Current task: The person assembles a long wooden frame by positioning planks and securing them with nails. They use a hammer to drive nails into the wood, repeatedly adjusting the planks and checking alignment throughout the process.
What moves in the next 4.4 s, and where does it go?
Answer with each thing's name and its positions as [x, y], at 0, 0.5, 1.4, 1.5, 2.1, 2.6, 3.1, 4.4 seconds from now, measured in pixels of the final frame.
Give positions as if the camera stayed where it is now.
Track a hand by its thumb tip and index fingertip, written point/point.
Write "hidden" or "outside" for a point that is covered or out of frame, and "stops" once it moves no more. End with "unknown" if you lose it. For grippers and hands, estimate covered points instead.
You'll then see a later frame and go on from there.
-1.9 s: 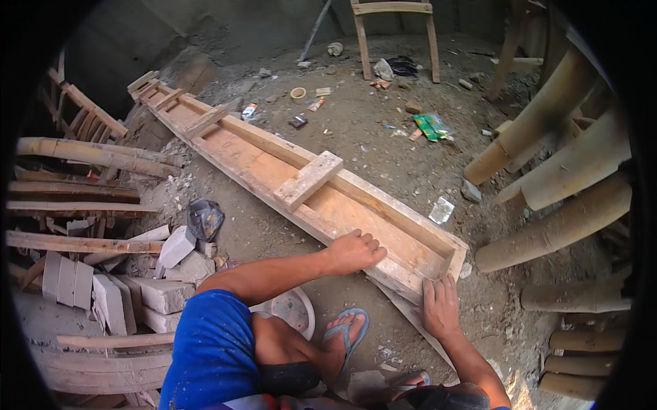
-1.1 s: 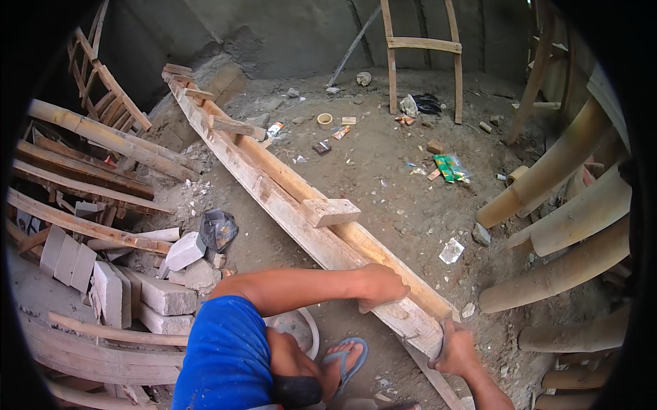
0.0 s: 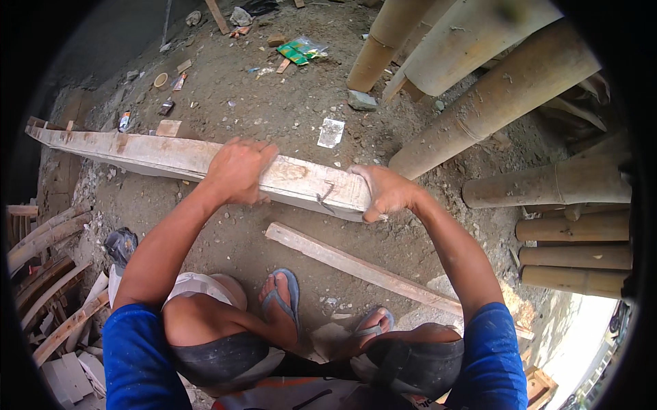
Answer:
long wooden formwork frame: [180, 156] [196, 160] [187, 158] [186, 158] [185, 156] [207, 153] [249, 155] [203, 151]
reddish wooden plank: [395, 282] [395, 282] [421, 258] [432, 234] [426, 234] [418, 268] [417, 292] [417, 292]
claw hammer with wooden handle: hidden hidden hidden hidden hidden hidden [437, 350] [368, 198]
left hand: [265, 196]/[268, 158] [257, 193]/[261, 154] [261, 188]/[266, 149] [261, 189]/[265, 150] [269, 195]/[269, 136] [252, 175]/[261, 133] [233, 142]/[246, 107] [277, 177]/[282, 133]
right hand: [370, 219]/[348, 184] [373, 231]/[397, 186] [436, 283]/[436, 246] [445, 263]/[444, 219] [419, 251]/[427, 207] [417, 279]/[421, 243] [407, 319]/[420, 317] [402, 230]/[409, 220]

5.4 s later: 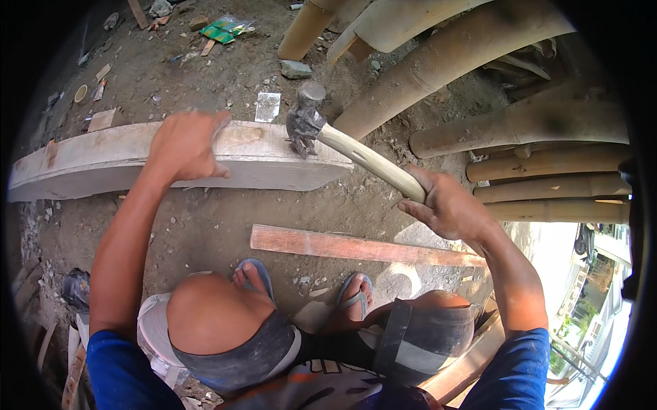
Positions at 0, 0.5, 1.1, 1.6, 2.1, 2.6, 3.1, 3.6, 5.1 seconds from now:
long wooden formwork frame: [133, 159] [135, 159] [136, 153] [134, 152] [141, 154] [144, 151] [144, 152] [144, 149] [169, 152]
claw hammer with wooden handle: [370, 159] [367, 167] [355, 157] [388, 200] [373, 213] [369, 205] [338, 197] [377, 218] [407, 289]
left hand: [219, 172]/[219, 120] [219, 173]/[219, 117] [223, 165]/[222, 119] [223, 169]/[220, 130] [233, 169]/[232, 131] [232, 164]/[235, 127] [232, 165]/[236, 126] [231, 162]/[235, 125] [191, 160]/[196, 104]
right hand: [406, 205]/[403, 186] [399, 211]/[412, 202] [407, 199]/[423, 190] [385, 223]/[389, 238] [379, 227]/[380, 239] [371, 243]/[379, 242] [371, 263]/[384, 252] [399, 253]/[383, 258] [389, 321]/[396, 321]

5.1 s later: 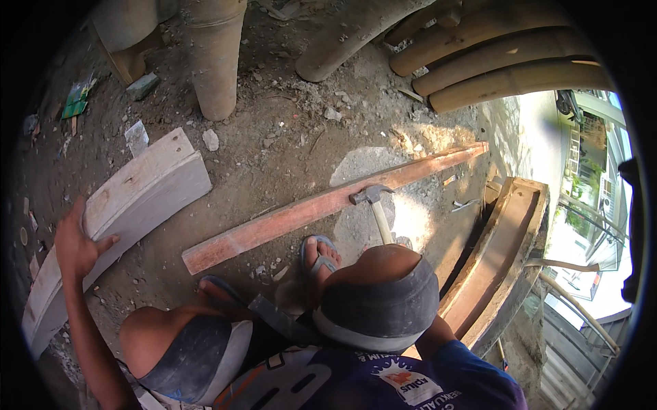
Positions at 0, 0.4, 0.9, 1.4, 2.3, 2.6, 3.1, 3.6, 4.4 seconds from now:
long wooden formwork frame: [87, 251] [83, 254] [84, 237] [62, 283] [57, 285] [56, 287] [53, 304] [58, 297] [86, 351]
reddish wooden plank: [341, 198] [341, 198] [342, 195] [318, 129] [287, 140] [279, 149] [259, 147] [254, 152] [282, 214]
claw hammer with wooden handle: [382, 220] [375, 231] stops
left hand: [105, 242]/[79, 198] [103, 241]/[78, 199] [107, 244]/[82, 199] [123, 244]/[89, 194] [119, 235]/[71, 197] [119, 241]/[74, 197] [101, 262]/[50, 223] [89, 287]/[60, 255] [114, 333]/[90, 313]
right hand: [378, 259]/[386, 256] [376, 253]/[379, 239] [345, 202]/[333, 187] [360, 150]/[348, 115] [302, 166]/[290, 127] [231, 203]/[193, 123] [213, 187]/[177, 140] [200, 212]/[184, 158] [244, 277]/[204, 227]

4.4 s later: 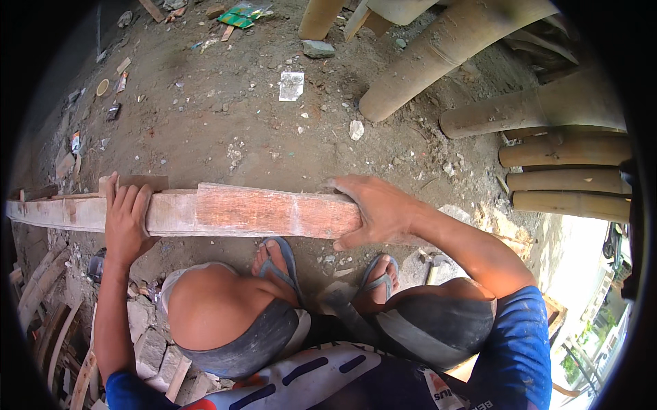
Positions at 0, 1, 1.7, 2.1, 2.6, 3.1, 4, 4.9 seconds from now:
long wooden formwork frame: [118, 213] [191, 208] [224, 208] [216, 211] [161, 207] [97, 204] [101, 207] [99, 211]
reddish wooden plank: [390, 220] [396, 208] [408, 205] [404, 205] [403, 214] [357, 213] [357, 205] [364, 203]
left hand: [153, 224]/[147, 187] [142, 211]/[122, 160] [157, 212]/[138, 164] [153, 216]/[135, 171] [151, 212]/[129, 166] [172, 231]/[140, 171] [174, 230]/[141, 174] [173, 228]/[150, 179]
right hand: [347, 249]/[332, 190] [270, 215]/[255, 182] [271, 216]/[250, 174] [262, 211]/[244, 172] [313, 219]/[292, 177] [334, 222]/[315, 193] [349, 242]/[313, 183] [354, 231]/[329, 214]

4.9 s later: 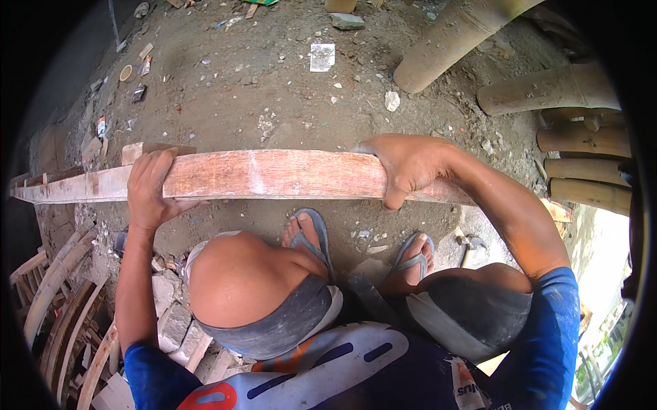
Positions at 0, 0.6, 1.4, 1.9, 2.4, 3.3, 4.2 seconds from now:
long wooden formwork frame: [121, 184] [133, 169] [147, 158] [172, 152] [164, 146] [179, 134] [191, 134]
reddish wooden plank: [400, 176] [363, 162] [348, 144] [333, 147] [305, 134] [362, 112] [376, 111]
left hand: [199, 199]/[175, 151] [206, 189]/[182, 131] [209, 180]/[193, 112] [221, 181]/[208, 123] [229, 172]/[215, 110] [147, 278]/[132, 281] [150, 283]/[138, 275]
right hand: [390, 203]/[364, 184] [399, 195]/[363, 167] [405, 189]/[367, 144] [403, 197]/[368, 150] [377, 192]/[341, 138] [412, 176]/[383, 141] [421, 188]/[391, 146]

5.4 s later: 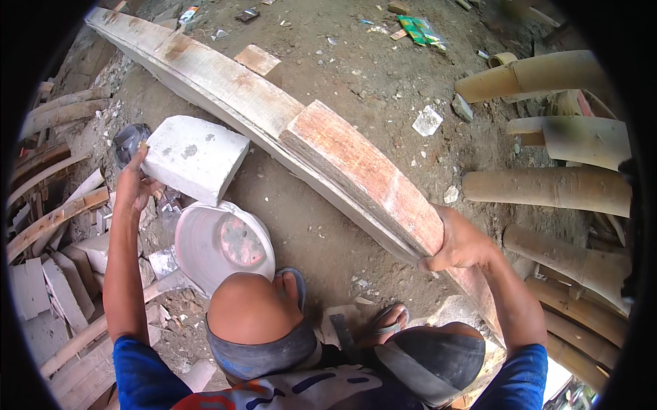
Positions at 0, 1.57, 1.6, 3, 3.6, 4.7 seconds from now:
long wooden formwork frame: [234, 94] [279, 103] [279, 103] [253, 97] [262, 112] [239, 126]
reddish wooden plank: [421, 225] [420, 263] [416, 277] [365, 342] stops
broken white block: [195, 157] [266, 181] [256, 178] [264, 190] hidden [446, 237]
left hand: [143, 147]/[151, 148] [235, 180]/[225, 165] [231, 175]/[221, 159] [266, 183]/[261, 162] [351, 225]/[357, 195] [252, 201]/[297, 193]
right hand: [425, 266]/[411, 218] [407, 279]/[418, 237] [405, 293]/[414, 250] [411, 300]/[436, 278] [392, 306]/[406, 283] [366, 301]/[366, 263]

